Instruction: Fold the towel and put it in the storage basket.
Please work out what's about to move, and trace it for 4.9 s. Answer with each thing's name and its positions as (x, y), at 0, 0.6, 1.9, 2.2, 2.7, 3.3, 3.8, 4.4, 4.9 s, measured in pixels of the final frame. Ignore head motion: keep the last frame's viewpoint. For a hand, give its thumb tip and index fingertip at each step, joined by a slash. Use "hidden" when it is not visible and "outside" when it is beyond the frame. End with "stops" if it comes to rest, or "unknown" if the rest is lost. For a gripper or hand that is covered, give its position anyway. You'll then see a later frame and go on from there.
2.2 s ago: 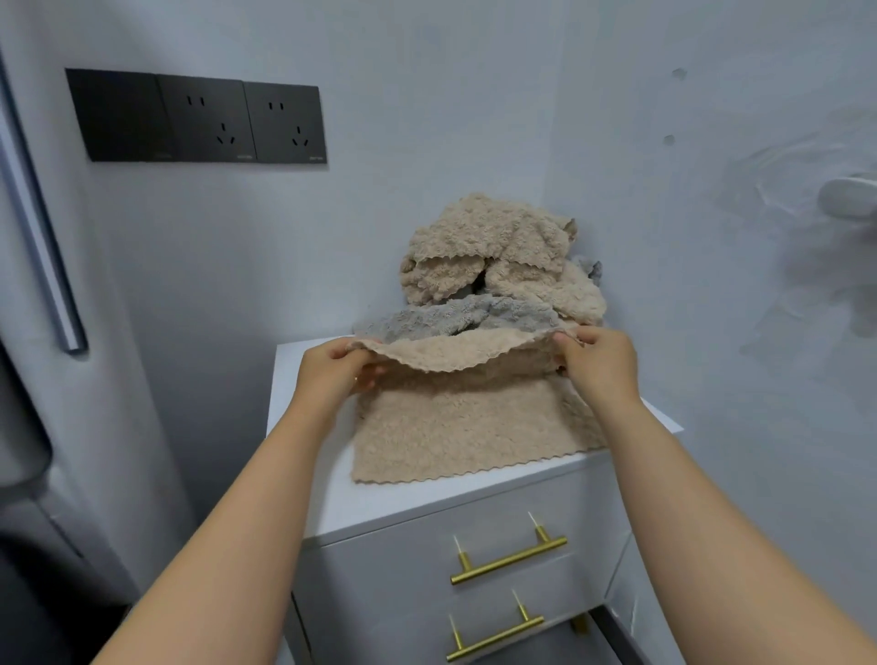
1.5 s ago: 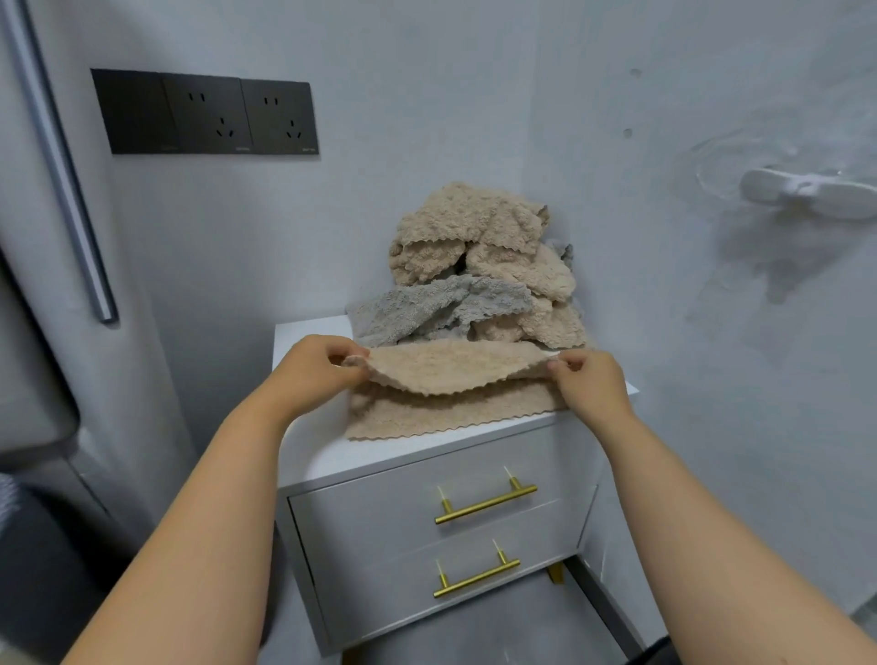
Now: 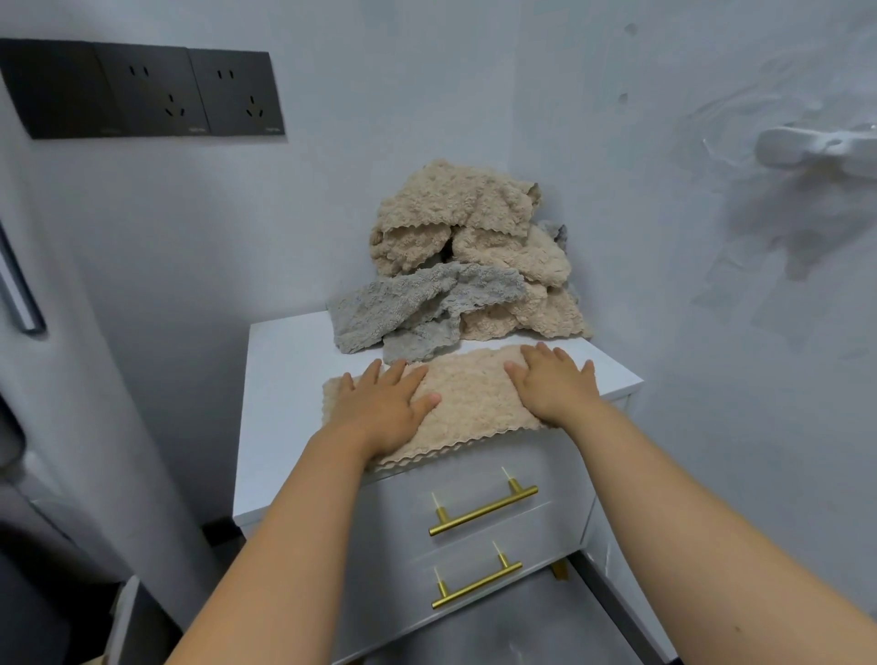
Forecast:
beige fluffy towel: (459, 400) (472, 409) (450, 436) (445, 432) (446, 431) (445, 445) (445, 452) (438, 444) (444, 403)
left hand: (435, 391)/(423, 362) (450, 384)/(425, 401) (394, 353)/(385, 359) (396, 347)/(367, 351) (396, 383)/(369, 366) (378, 378)/(382, 371) (411, 396)/(389, 375) (397, 398)/(393, 377) (399, 363)/(393, 337)
right hand: (510, 359)/(528, 346) (532, 358)/(538, 357) (460, 340)/(496, 332) (459, 348)/(496, 337) (467, 371)/(499, 358) (486, 374)/(472, 369) (465, 390)/(474, 377) (472, 394)/(503, 374) (461, 350)/(487, 351)

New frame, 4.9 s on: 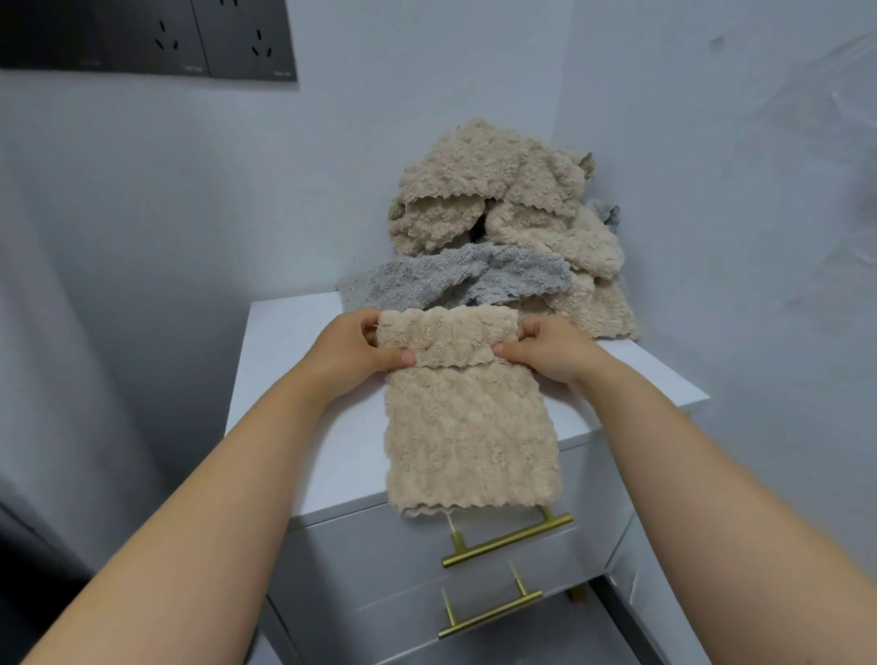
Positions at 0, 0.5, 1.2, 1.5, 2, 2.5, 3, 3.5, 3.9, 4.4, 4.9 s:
beige fluffy towel: (466, 409) (469, 408) (472, 421) (474, 430) (476, 430) (469, 354) (464, 368) (465, 390) (466, 393) (544, 353) outside
left hand: (415, 359)/(410, 327) (410, 367)/(415, 340) (411, 342)/(407, 364) (431, 377)/(422, 364) (430, 419)/(421, 396) (427, 354)/(411, 328) (385, 362)/(409, 357) (449, 404)/(421, 370) (448, 413)/(439, 374) (519, 367)/(498, 343) (809, 513)/(759, 474)
right hand: (488, 347)/(520, 351) (497, 365)/(515, 357) (517, 341)/(520, 356) (495, 327)/(500, 363) (498, 403)/(524, 393) (506, 349)/(505, 331) (512, 389)/(513, 361) (483, 380)/(511, 366) (493, 407)/(490, 392) (558, 329)/(548, 326) (855, 417)/(845, 403)

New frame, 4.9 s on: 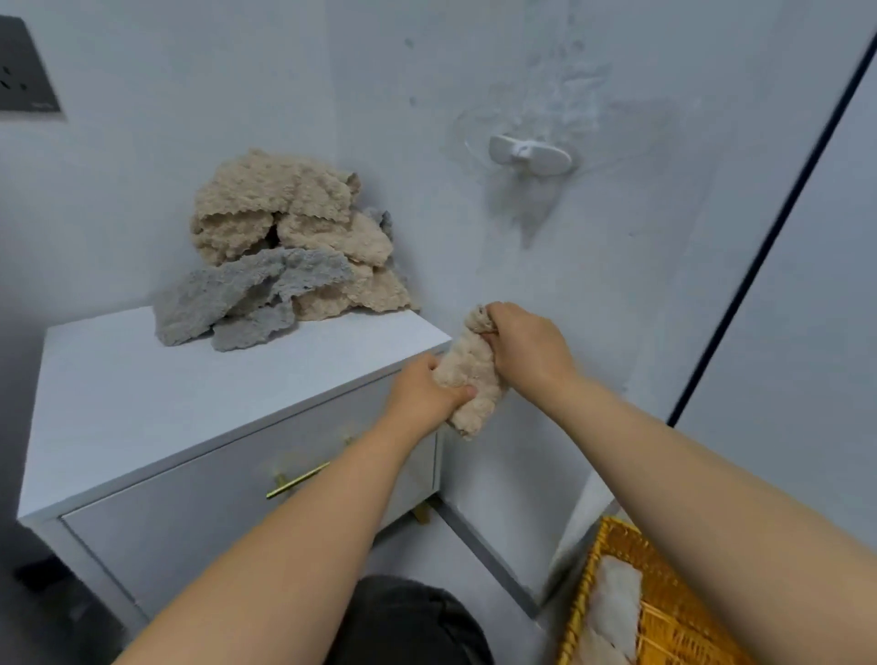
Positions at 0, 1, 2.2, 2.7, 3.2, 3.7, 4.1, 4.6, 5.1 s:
beige fluffy towel: (470, 373) (710, 541) (664, 632) (664, 617) (667, 618) (688, 644) (688, 644) (688, 644) hidden
left hand: (479, 389)/(458, 374) (688, 565)/(674, 558) (584, 594)/(577, 608) (588, 593)/(579, 608) (586, 594)/(580, 606) (608, 563)/(623, 569) (642, 493)/(635, 457) (460, 370)/(452, 319) (243, 376)/(214, 328)
right hand: (494, 329)/(493, 323) (689, 471)/(671, 493) (662, 610)/(674, 630) (673, 597)/(707, 608) (631, 613)/(657, 597) (649, 572)/(668, 544) (690, 468)/(708, 425) (514, 353)/(510, 299) (307, 345)/(323, 310)

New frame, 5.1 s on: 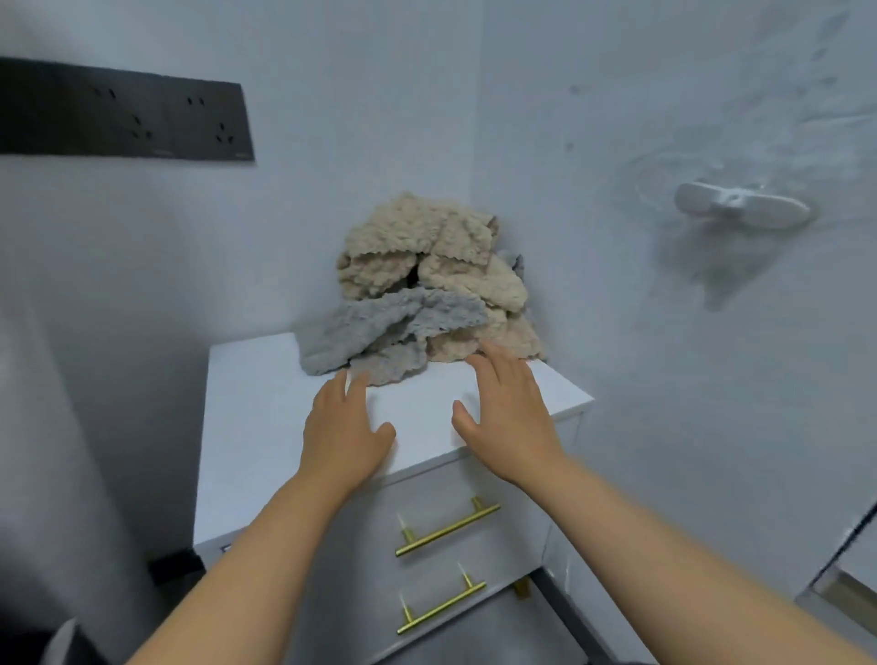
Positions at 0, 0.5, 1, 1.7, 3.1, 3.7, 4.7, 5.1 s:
gray fluffy towel: (384, 330) (384, 330) (394, 330) (499, 355) (450, 371) (418, 447) (399, 402) (390, 412)
left hand: (384, 418)/(360, 365) (366, 387)/(361, 358) (388, 352)/(377, 348) (506, 410)/(478, 311) (342, 302)/(366, 316) (305, 342)/(318, 349) (298, 343)/(308, 342) (269, 369)/(281, 370)
right hand: (456, 395)/(468, 357) (403, 361)/(411, 345) (427, 315)/(406, 294) (503, 259)/(515, 285) (496, 342)/(496, 355) (502, 355)/(514, 349) (492, 325)/(491, 344) (507, 364)/(498, 371)

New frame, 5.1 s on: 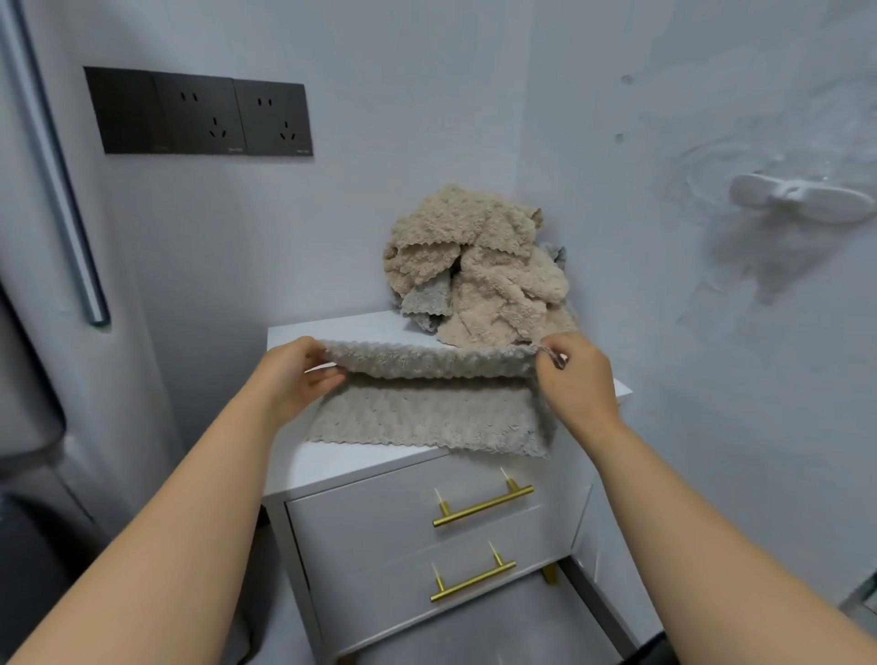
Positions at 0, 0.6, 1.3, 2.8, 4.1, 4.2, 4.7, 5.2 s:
gray fluffy towel: (432, 394) (428, 403) (452, 409) (470, 440) (452, 430) stops
left hand: (323, 349)/(334, 350) (320, 378)/(342, 355) (421, 385)/(412, 350) (459, 343)/(467, 349) (414, 364)/(382, 367) (412, 361)/(381, 365) (403, 369)/(398, 362) (410, 364)/(418, 346)
right hand: (546, 352)/(537, 359) (536, 384)/(521, 390) (535, 402)/(556, 442) (526, 362)/(530, 367) (464, 358)/(487, 357) (469, 367)/(481, 363) (482, 365)/(486, 360) (494, 368)/(475, 339)

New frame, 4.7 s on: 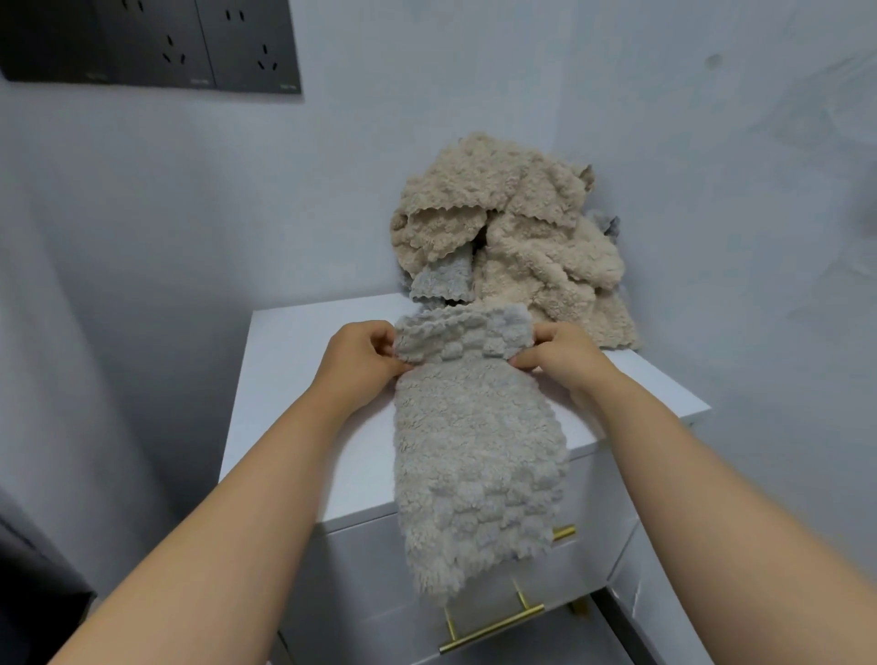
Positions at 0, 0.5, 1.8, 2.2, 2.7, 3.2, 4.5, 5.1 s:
gray fluffy towel: (474, 441) (476, 444) (477, 464) (473, 459) (471, 409) (476, 424) (467, 382) (471, 401)
left hand: (410, 369)/(405, 360) (418, 364)/(430, 341) (440, 401)/(431, 362) (423, 395)/(412, 376) (413, 372)/(409, 350) (435, 390)/(415, 388) (406, 372)/(421, 373) (459, 388)/(442, 377)
right hand: (510, 365)/(516, 360) (526, 371)/(503, 333) (486, 394)/(500, 364) (499, 398)/(524, 373) (497, 362)/(502, 340) (507, 384)/(518, 390) (492, 387)/(511, 362) (482, 396)/(497, 381)

